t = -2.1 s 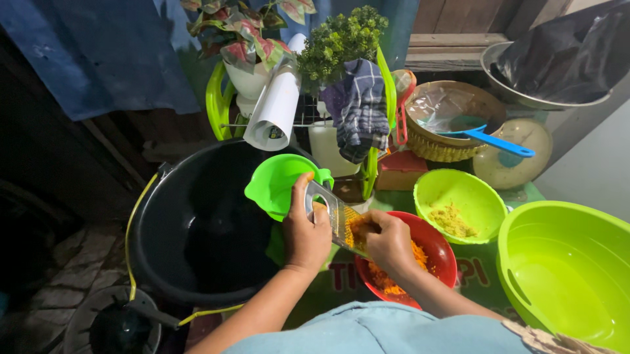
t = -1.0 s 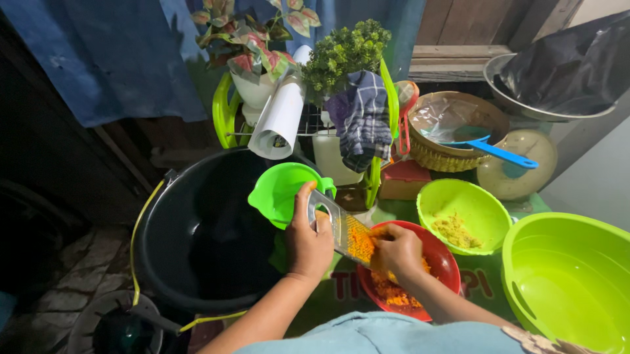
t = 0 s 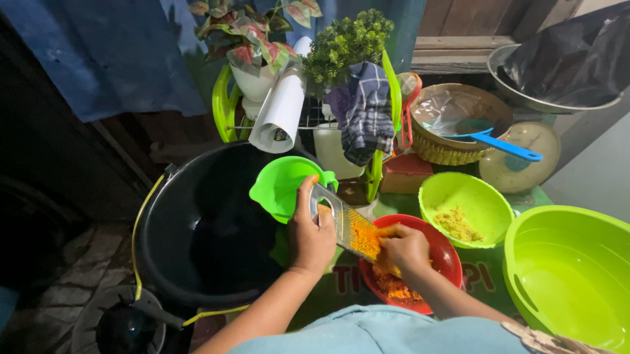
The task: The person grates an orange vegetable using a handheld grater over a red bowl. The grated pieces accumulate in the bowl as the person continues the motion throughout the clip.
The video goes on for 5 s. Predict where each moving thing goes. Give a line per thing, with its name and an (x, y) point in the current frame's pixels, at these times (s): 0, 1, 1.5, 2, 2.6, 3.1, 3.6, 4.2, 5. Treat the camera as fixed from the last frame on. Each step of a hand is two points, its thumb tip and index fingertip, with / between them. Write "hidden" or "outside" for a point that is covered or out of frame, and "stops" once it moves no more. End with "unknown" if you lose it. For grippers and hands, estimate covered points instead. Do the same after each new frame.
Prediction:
orange vegetable piece: (382, 235) (398, 249) (393, 244) (394, 247) (387, 242) (384, 241) (395, 247) (370, 236) (374, 238)
right hand: (381, 240)/(378, 234) (391, 252)/(389, 246) (387, 249)/(385, 242) (389, 254)/(387, 249) (385, 249)/(381, 246) (380, 249)/(378, 243) (392, 260)/(389, 246) (378, 239)/(373, 234) (376, 240)/(373, 237)

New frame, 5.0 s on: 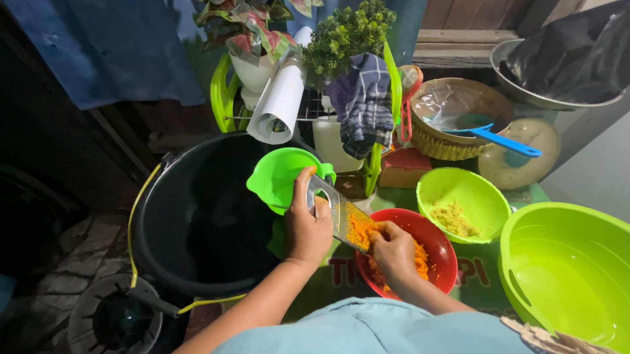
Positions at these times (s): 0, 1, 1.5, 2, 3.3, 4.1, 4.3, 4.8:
metal handheld grater: (342, 215) (347, 218) (343, 213) (347, 218) (352, 217) (366, 224) stops
orange vegetable piece: (372, 231) (387, 238) (366, 215) (393, 244) hidden hidden hidden hidden
right hand: (374, 233)/(371, 230) (382, 238)/(377, 236) (365, 218)/(361, 209) (389, 248)/(385, 240) (428, 255)/(421, 243) (404, 271)/(401, 278) (402, 287)/(409, 280) (421, 237)/(412, 234)

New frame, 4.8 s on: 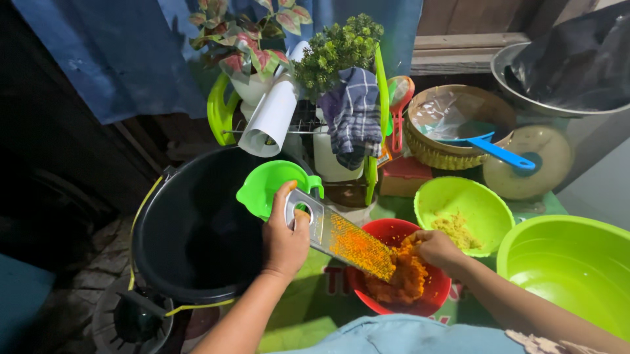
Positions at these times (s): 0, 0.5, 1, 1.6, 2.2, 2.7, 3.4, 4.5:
metal handheld grater: (337, 234) (332, 235) (328, 236) (322, 230) stops
orange vegetable piece: hidden hidden hidden (356, 237) (372, 242) (378, 249) (357, 236) (367, 243)
right hand: (413, 249)/(405, 246) (411, 280)/(404, 280) (415, 267)/(414, 263) (360, 243)/(358, 240) (369, 243)/(368, 242) (372, 248)/(371, 249) (356, 244)/(356, 244) (363, 246)/(363, 244)

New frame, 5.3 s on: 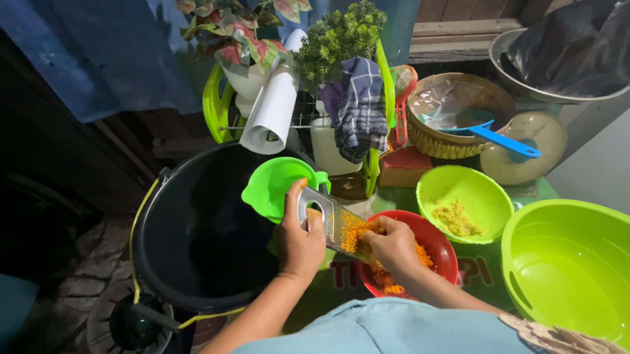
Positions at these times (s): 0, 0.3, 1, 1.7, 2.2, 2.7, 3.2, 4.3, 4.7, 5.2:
orange vegetable piece: (366, 230) (389, 238) (362, 227) (390, 239) (389, 237) (391, 241) (392, 241) (369, 232) (385, 237) (382, 235)
right hand: (369, 236)/(368, 234) (384, 241)/(382, 240) (361, 234)/(361, 231) (384, 241)/(381, 239) (381, 240)/(378, 238) (387, 244)/(384, 242) (386, 245)/(384, 244) (366, 237)/(366, 235) (381, 241)/(378, 238) (380, 241)/(376, 237)

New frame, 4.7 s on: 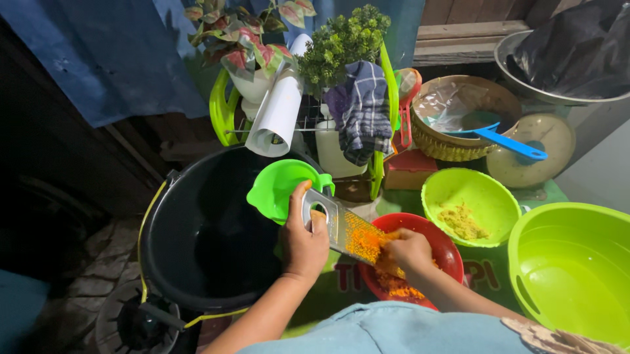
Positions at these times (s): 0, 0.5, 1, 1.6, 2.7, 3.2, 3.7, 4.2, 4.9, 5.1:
orange vegetable piece: (389, 238) (386, 236) (398, 245) (400, 259) (390, 243) (392, 245) (386, 241) (378, 234) (364, 229) (385, 235)
right hand: (385, 243)/(381, 240) (383, 242)/(380, 238) (393, 254)/(393, 253) (401, 273)/(394, 260) (384, 250)/(383, 246) (385, 248)/(384, 247) (382, 246)/(380, 242) (374, 240)/(373, 239) (366, 234)/(364, 229) (382, 238)/(380, 235)

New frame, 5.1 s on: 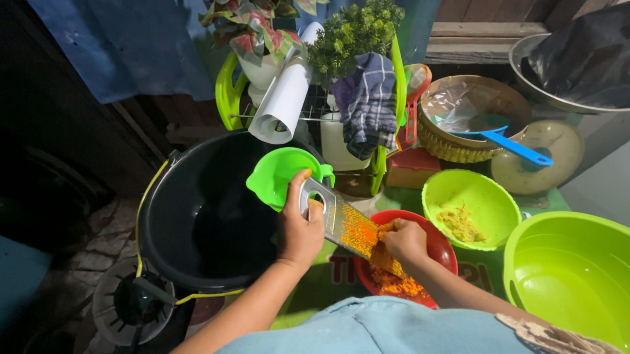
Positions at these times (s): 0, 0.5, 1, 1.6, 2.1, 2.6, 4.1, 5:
orange vegetable piece: (385, 230) (386, 231) (387, 230) (366, 226) (390, 235) (353, 216) (362, 222) (365, 224)
right hand: (381, 233)/(379, 230) (385, 236)/(381, 231) (383, 233)/(381, 229) (369, 227)/(366, 222) (390, 240)/(387, 238) (359, 225)/(359, 217) (365, 229)/(364, 223) (370, 234)/(368, 229)

